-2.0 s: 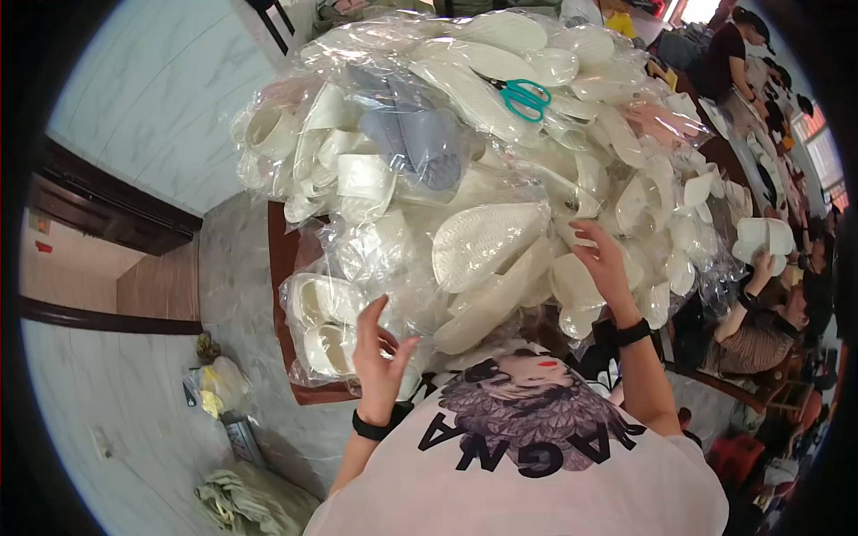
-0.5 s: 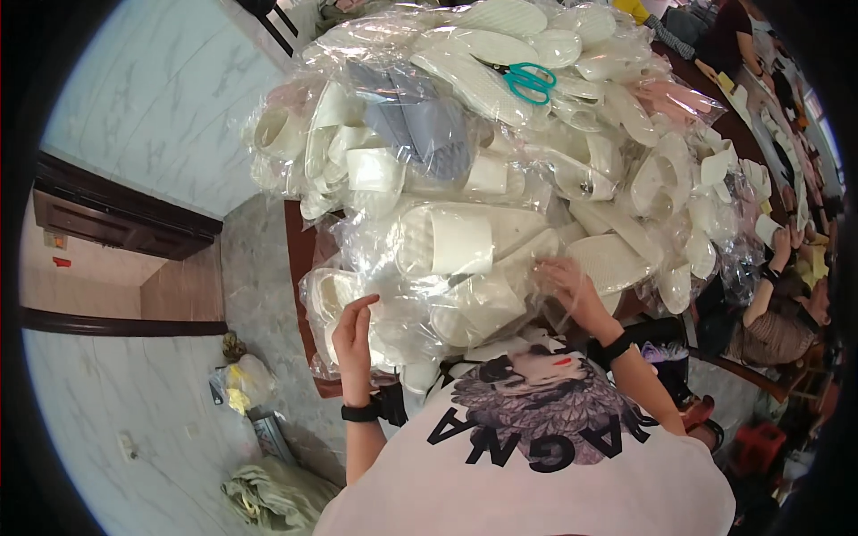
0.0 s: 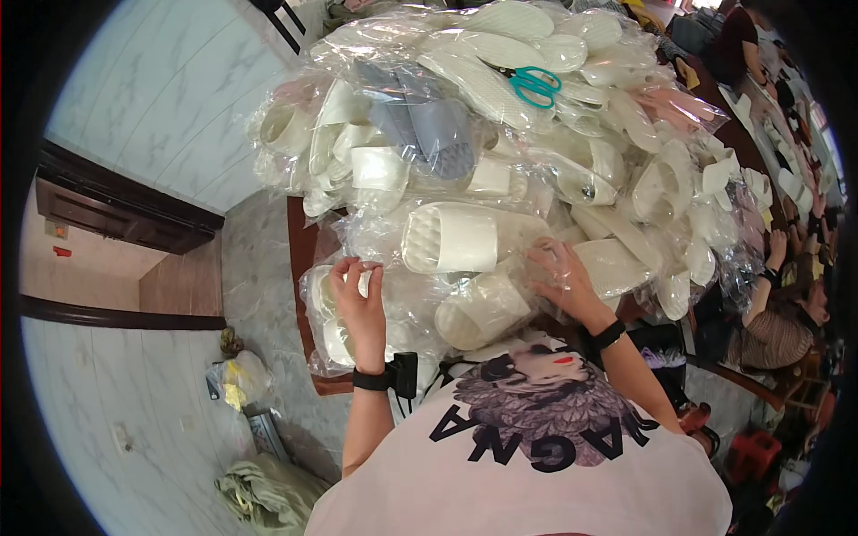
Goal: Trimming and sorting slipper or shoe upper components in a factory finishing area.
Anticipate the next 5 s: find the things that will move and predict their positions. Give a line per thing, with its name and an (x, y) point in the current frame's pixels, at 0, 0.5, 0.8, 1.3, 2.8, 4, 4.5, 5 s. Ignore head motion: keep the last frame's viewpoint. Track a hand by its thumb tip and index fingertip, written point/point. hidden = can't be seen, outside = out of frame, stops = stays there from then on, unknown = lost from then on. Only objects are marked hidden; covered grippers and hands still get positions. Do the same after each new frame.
pair of cream slippers: (483, 268) (478, 267) (474, 270) (483, 265) (461, 249) (469, 238) (694, 169) (721, 169)
clear plastic bag: (456, 271) (455, 270) (454, 271) (455, 269) hidden (413, 283) (449, 268) (451, 278)
left hand: (376, 270)/(370, 264) (373, 267)/(355, 253) (375, 264)/(351, 248) (366, 259)/(349, 244) (362, 283)/(336, 271) (396, 288)/(367, 253) (392, 298)/(357, 276) (392, 296)/(352, 279)
right hand: (534, 283)/(528, 253) (515, 282)/(495, 261) (504, 287)/(480, 271) (511, 286)/(492, 266) (533, 297)/(533, 251) (488, 265)/(481, 237) (723, 167)/(720, 157) (673, 251)/(673, 233)

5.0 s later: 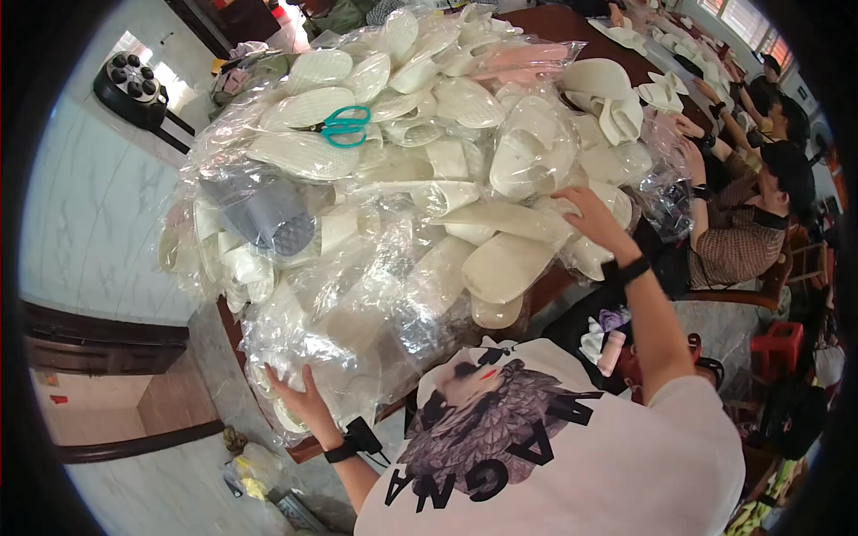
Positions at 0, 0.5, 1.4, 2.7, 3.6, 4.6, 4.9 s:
pair of cream slippers: (599, 228) (601, 211) (317, 318) (348, 338) (353, 334) (364, 339) (386, 303)
clear plastic bag: (599, 233) (603, 217) (338, 323) (366, 331) (366, 328) (368, 331) (378, 312)
left hand: (303, 368)/(266, 364) (291, 366)/(258, 363) (340, 369)/(316, 358) (302, 339)/(290, 331) (289, 366)/(289, 362) (295, 363)/(296, 360) (301, 355)/(304, 352)
right hand: (567, 213)/(559, 195) (622, 202)/(625, 197) (318, 268)/(288, 270) (433, 331)/(418, 315) (414, 281)/(414, 273) (413, 316)/(412, 295) (451, 282)/(450, 271)

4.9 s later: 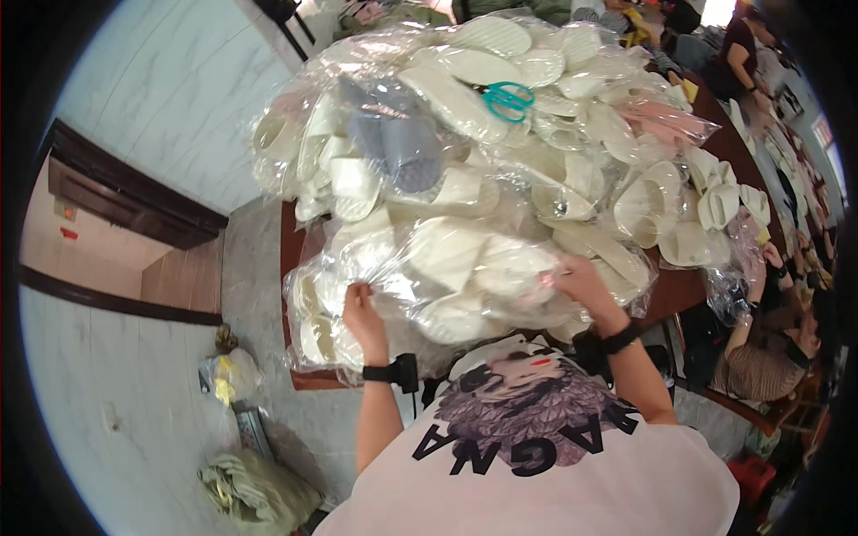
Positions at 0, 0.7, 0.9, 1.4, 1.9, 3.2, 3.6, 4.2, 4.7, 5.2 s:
pair of cream slippers: (476, 275) (508, 261) (498, 251) (555, 265) (647, 160) (440, 276) (436, 279) (438, 284) (437, 284) (441, 296)
clear plastic bag: (463, 279) (455, 280) (453, 274) (449, 304) (429, 292) stops
teal-handled scissors: (503, 99) (503, 99) (503, 99) (503, 99) (503, 99) (503, 99) (492, 109) (516, 266) (485, 288) (517, 281)
left hand: (363, 288)/(365, 287) (350, 290)/(345, 284) (354, 301)/(355, 290) (357, 325)/(357, 323) (380, 327)/(363, 293) (440, 289)/(438, 288) (445, 291)/(441, 288) (441, 294)/(440, 292) (446, 298)/(446, 296) (337, 296)/(349, 296)
right hand: (543, 282)/(543, 272) (574, 253)/(571, 250) (568, 249)/(567, 247) (611, 248)/(604, 237) (697, 215)/(701, 196) (521, 156)/(521, 150) (510, 110)/(494, 92) (532, 279)/(513, 238) (501, 304)/(486, 271) (526, 296)/(516, 259)

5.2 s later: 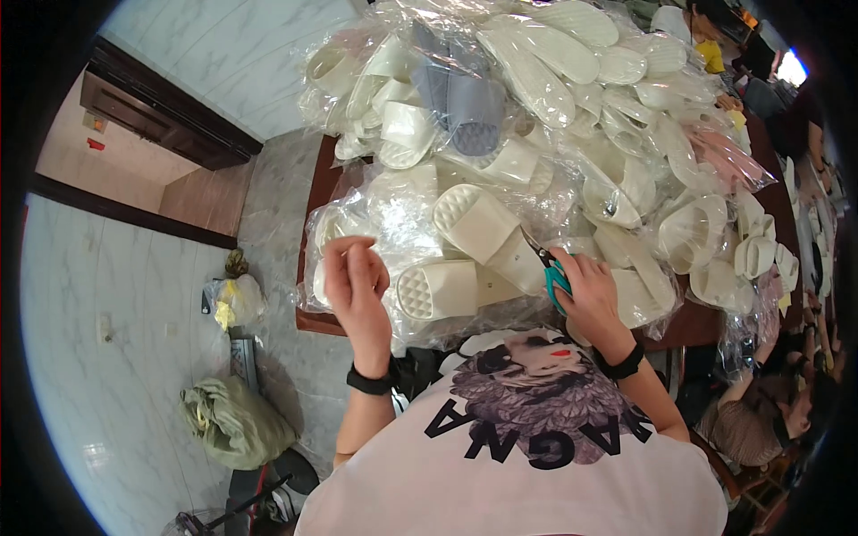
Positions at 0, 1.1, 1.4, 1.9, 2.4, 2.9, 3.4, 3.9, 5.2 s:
pair of cream slippers: (472, 261) (472, 261) (472, 261) (472, 261) (472, 261) (472, 261) (472, 261) (475, 275) (407, 261)
teal-handled scissors: (552, 272) (538, 308) (540, 301) (554, 274) (602, 231) (620, 240) (618, 247) (607, 243) (607, 243)
thin white string ties: hidden (486, 290) (482, 284) (460, 280) (189, 220) (225, 218) hidden hidden hidden
left hand: (366, 246)/(378, 249) (488, 297)/(481, 291) (483, 296)/(477, 290) (456, 287)/(453, 284) (202, 221)/(208, 225) (233, 219)/(236, 222) (285, 223)/(284, 218) (387, 293)/(392, 282) (389, 227)/(399, 228)
right hand: (555, 289)/(555, 250) (544, 327)/(533, 297) (539, 312)/(525, 300) (549, 286)/(537, 261) (609, 244)/(613, 210) (625, 248)/(632, 216) (627, 250)/(632, 225) (550, 263)/(552, 269) (551, 356)/(540, 319)

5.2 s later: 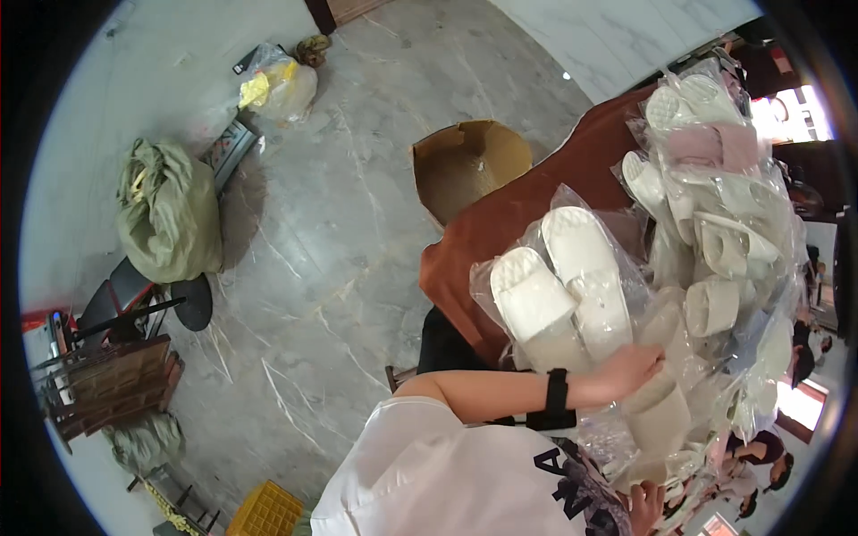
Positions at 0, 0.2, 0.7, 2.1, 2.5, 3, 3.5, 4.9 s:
pair of cream slippers: (654, 426) (637, 456) (673, 473) (686, 494) hidden hidden hidden hidden
pair of white slippers: (563, 292) (563, 292) (563, 292) (563, 292) (563, 292) (552, 283) (516, 273) (633, 410)
clear plastic bag: (563, 288) (563, 288) (563, 288) (563, 288) (563, 288) (548, 283) (523, 271) (630, 410)
left hand: (658, 372)/(652, 367) (663, 416)/(657, 412) (648, 435)/(646, 426) (626, 405)/(630, 396) (626, 410)/(643, 404) (539, 296)/(537, 278) (510, 242)/(500, 243) (639, 397)/(644, 381)
right hand: (625, 507)/(637, 485) (620, 500)/(622, 486) (630, 495)/(643, 495) (641, 462)/(648, 457) (642, 439)/(660, 431) (665, 451)/(671, 444) (660, 454)/(669, 443) (644, 442)/(649, 429)

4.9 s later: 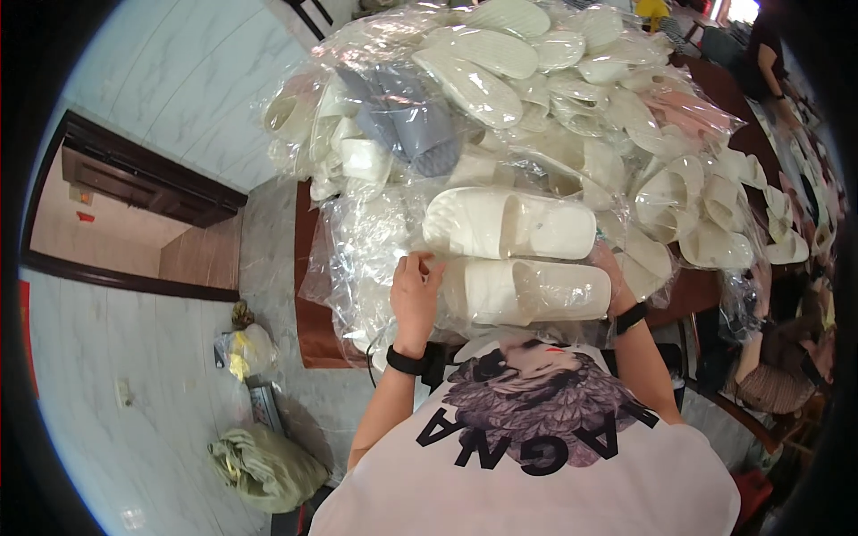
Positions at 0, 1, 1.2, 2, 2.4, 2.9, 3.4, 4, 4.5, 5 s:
pair of white slippers: (516, 257) (523, 272) (532, 278) (460, 262) (465, 261) (463, 263) (567, 237) (652, 230) (747, 169) (740, 202)
clear plastic bag: (509, 261) (525, 273) (529, 279) (459, 263) (463, 263) (455, 266) (420, 263) (448, 252) stops
left hand: (439, 264)/(426, 252) (451, 264)/(434, 237) (456, 273)/(434, 233) (366, 262)/(375, 266) (370, 260)/(380, 263) (373, 261)/(384, 266) (337, 267)/(338, 256) (386, 271)/(359, 252) unknown
right hand: (572, 255)/(564, 240) (577, 246)/(544, 241) (568, 239)/(532, 239) (615, 237)/(601, 240) (545, 288)/(548, 274) (527, 246)/(522, 236) (632, 224)/(624, 221) (717, 238)/(710, 234) (756, 210)/(745, 203) (686, 195)/(695, 187)

